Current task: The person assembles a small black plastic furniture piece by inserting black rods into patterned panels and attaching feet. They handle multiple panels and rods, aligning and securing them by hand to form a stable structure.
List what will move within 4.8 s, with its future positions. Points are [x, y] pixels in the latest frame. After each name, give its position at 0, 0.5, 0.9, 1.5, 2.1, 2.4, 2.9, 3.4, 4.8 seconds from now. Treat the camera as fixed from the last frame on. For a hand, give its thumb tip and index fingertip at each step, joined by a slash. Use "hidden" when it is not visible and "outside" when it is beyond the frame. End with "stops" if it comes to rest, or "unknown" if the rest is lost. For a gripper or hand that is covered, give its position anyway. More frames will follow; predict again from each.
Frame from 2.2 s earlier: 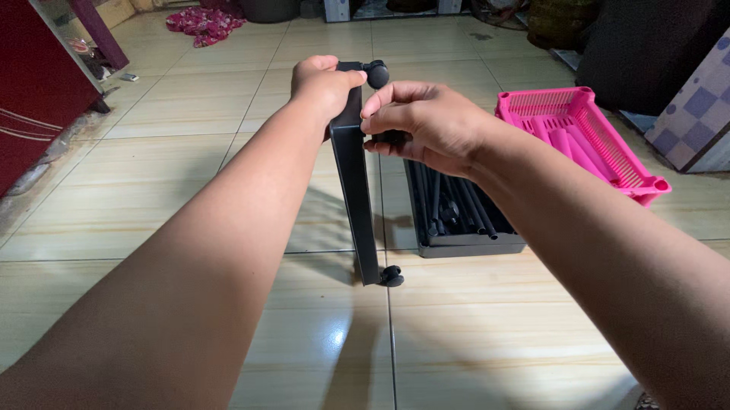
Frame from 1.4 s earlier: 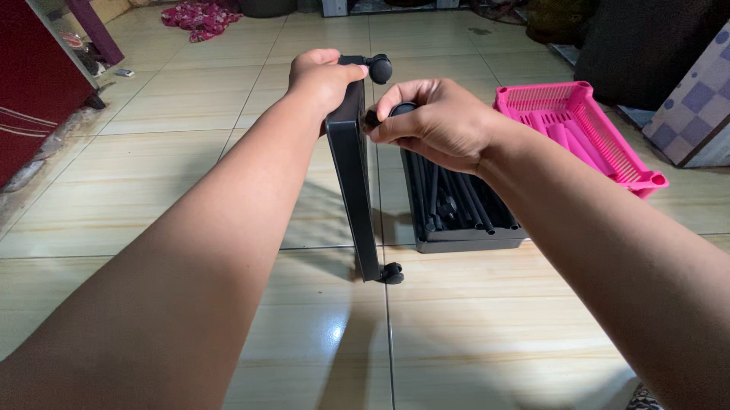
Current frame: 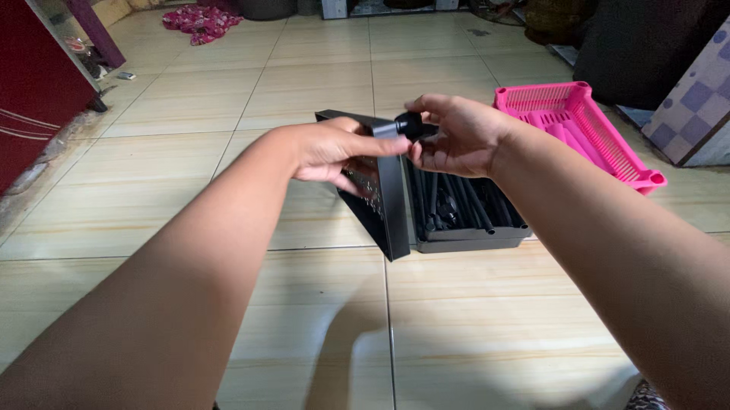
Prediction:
black perforated plastic tray: [374, 188] [356, 190] [356, 187] [359, 190] [361, 191] [361, 191] [365, 192] [361, 107] [391, 166]
black caster wheel: [411, 125] [394, 149] [397, 158] [398, 163] [398, 161] [401, 161] [409, 165] hidden hidden
black caster wheel: hidden hidden hidden hidden hidden hidden hidden [385, 50] [420, 85]
left hand: [397, 142]/[400, 150] [368, 136]/[366, 152] [372, 137]/[373, 155] [371, 131]/[369, 149] [375, 135]/[373, 154] [374, 133]/[372, 153] [374, 139]/[374, 153] [362, 185]/[363, 166] [386, 82]/[385, 95]
right hand: [411, 102]/[409, 124] [389, 157]/[387, 136] [381, 140]/[382, 171] [378, 149]/[379, 165] [385, 149]/[389, 145] [385, 142]/[383, 162] [396, 151]/[393, 152] [426, 112]/[441, 116] [414, 77]/[406, 95]

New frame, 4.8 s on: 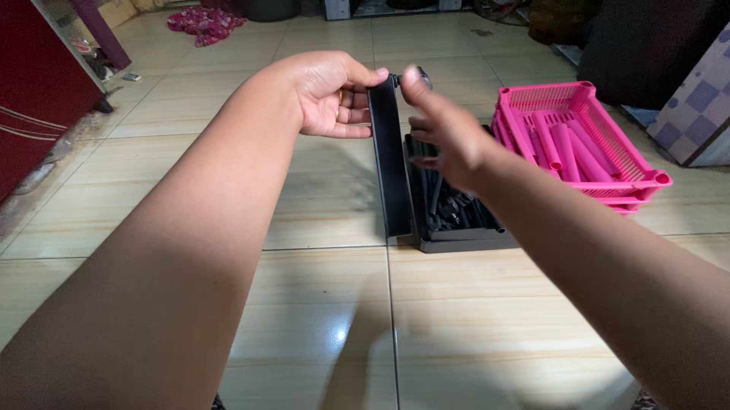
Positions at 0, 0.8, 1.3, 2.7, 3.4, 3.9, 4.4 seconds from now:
black perforated plastic tray: [391, 159] [388, 165] [388, 166] [388, 166] [392, 167] [393, 170] [397, 174]
black caster wheel: [420, 79] [425, 102] [428, 86] [430, 85] [428, 105] [433, 104] [434, 109]
left hand: [386, 76]/[385, 89] [399, 84]/[392, 98] [398, 84]/[394, 95] [399, 84]/[394, 95] [404, 87]/[401, 98] [408, 94]/[403, 105] [412, 98]/[406, 108]
right hand: [413, 71]/[406, 90] [425, 73]/[419, 104] [422, 51]/[417, 61] [440, 65]/[431, 103] [415, 85]/[416, 115] [424, 79]/[424, 106] [418, 127]/[425, 98]

